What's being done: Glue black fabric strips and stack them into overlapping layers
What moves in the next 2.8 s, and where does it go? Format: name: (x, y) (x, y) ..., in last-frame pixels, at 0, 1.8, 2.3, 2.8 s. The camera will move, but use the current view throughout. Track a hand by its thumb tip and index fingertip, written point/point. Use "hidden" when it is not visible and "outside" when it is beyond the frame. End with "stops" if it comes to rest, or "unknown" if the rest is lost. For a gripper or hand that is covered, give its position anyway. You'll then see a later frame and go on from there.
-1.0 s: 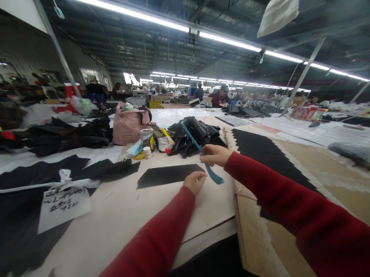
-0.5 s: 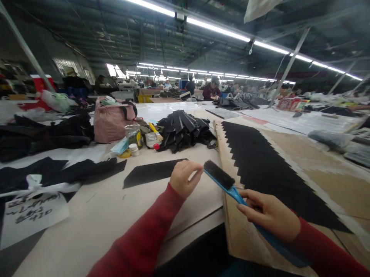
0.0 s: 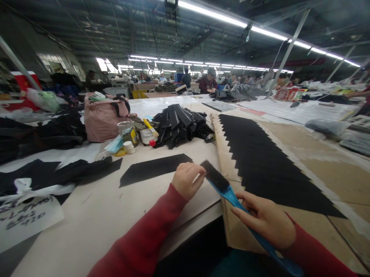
blue-handled brush: (240, 209) outside (271, 167) (202, 145)
left hand: (204, 174)/(203, 175) (254, 190)/(256, 189) (219, 180)/(220, 175) (163, 167)/(160, 160)
right hand: (233, 208)/(229, 201) outside (276, 174)/(265, 162) (203, 152)/(202, 148)

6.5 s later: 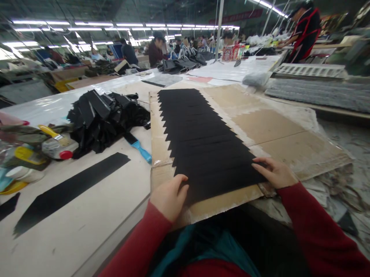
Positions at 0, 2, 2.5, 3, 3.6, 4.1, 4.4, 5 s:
black fabric strip: hidden (80, 185) (154, 240) (228, 257) (234, 199) (230, 197) (231, 199) (233, 202)
left hand: (185, 186)/(186, 181) (94, 181)/(89, 179) (124, 252)/(132, 247) (205, 265)/(209, 258) (191, 203)/(192, 184) (193, 205)/(193, 187) (194, 204)/(195, 189) (212, 231)/(220, 216)

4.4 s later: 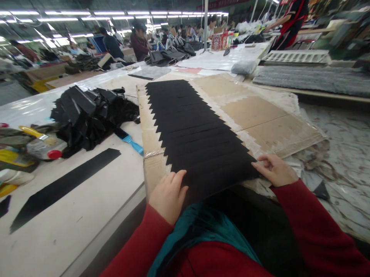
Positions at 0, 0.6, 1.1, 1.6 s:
cardboard sheet with layered black strips: (201, 123) (199, 125) (205, 130) (211, 127)
black fabric strip: (219, 179) (220, 181) (220, 184) (227, 176)
left hand: (184, 185)/(185, 173) (201, 206)/(208, 193) (197, 198)/(204, 188) (198, 194)/(204, 183)
right hand: (253, 165)/(258, 163) (251, 182)/(247, 191) (243, 169)/(243, 167) (255, 160)/(253, 157)

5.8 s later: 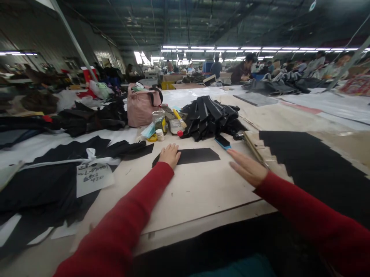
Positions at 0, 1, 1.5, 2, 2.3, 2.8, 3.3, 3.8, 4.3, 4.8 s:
blue-handled brush: (227, 148) (227, 148) (233, 140) (228, 140) (173, 148) (215, 146) (222, 152) (228, 158) (222, 155) (204, 160)
small stack of black fabric strips: (188, 156) (186, 157) (189, 159) (189, 159) (189, 159) (189, 159) (189, 159) (191, 162) (194, 174) (192, 187)
left hand: (180, 153)/(178, 146) (183, 166)/(182, 156) (162, 162)/(161, 154) (163, 163)/(161, 154) (163, 164)/(160, 155) (163, 163)/(160, 154) (163, 162)/(161, 155) (184, 155)/(182, 152) (187, 166)/(184, 162) (185, 176)/(184, 167)
right hand: (233, 164)/(231, 152) (207, 164)/(204, 156) (234, 155)/(234, 146) (235, 149)/(236, 146) (178, 154)/(180, 151) (218, 155)/(220, 152) unknown

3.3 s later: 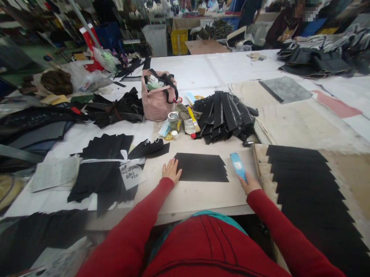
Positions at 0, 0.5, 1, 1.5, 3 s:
blue-handled brush: (228, 169) (232, 173) (228, 171) (212, 172) (227, 173)
small stack of black fabric strips: (200, 170) (201, 172) (203, 182) (201, 192) (198, 191)
left hand: (180, 169)/(178, 160) (196, 165)/(195, 160) (198, 176)/(196, 171) (197, 185)/(196, 175) (174, 175)/(175, 169)

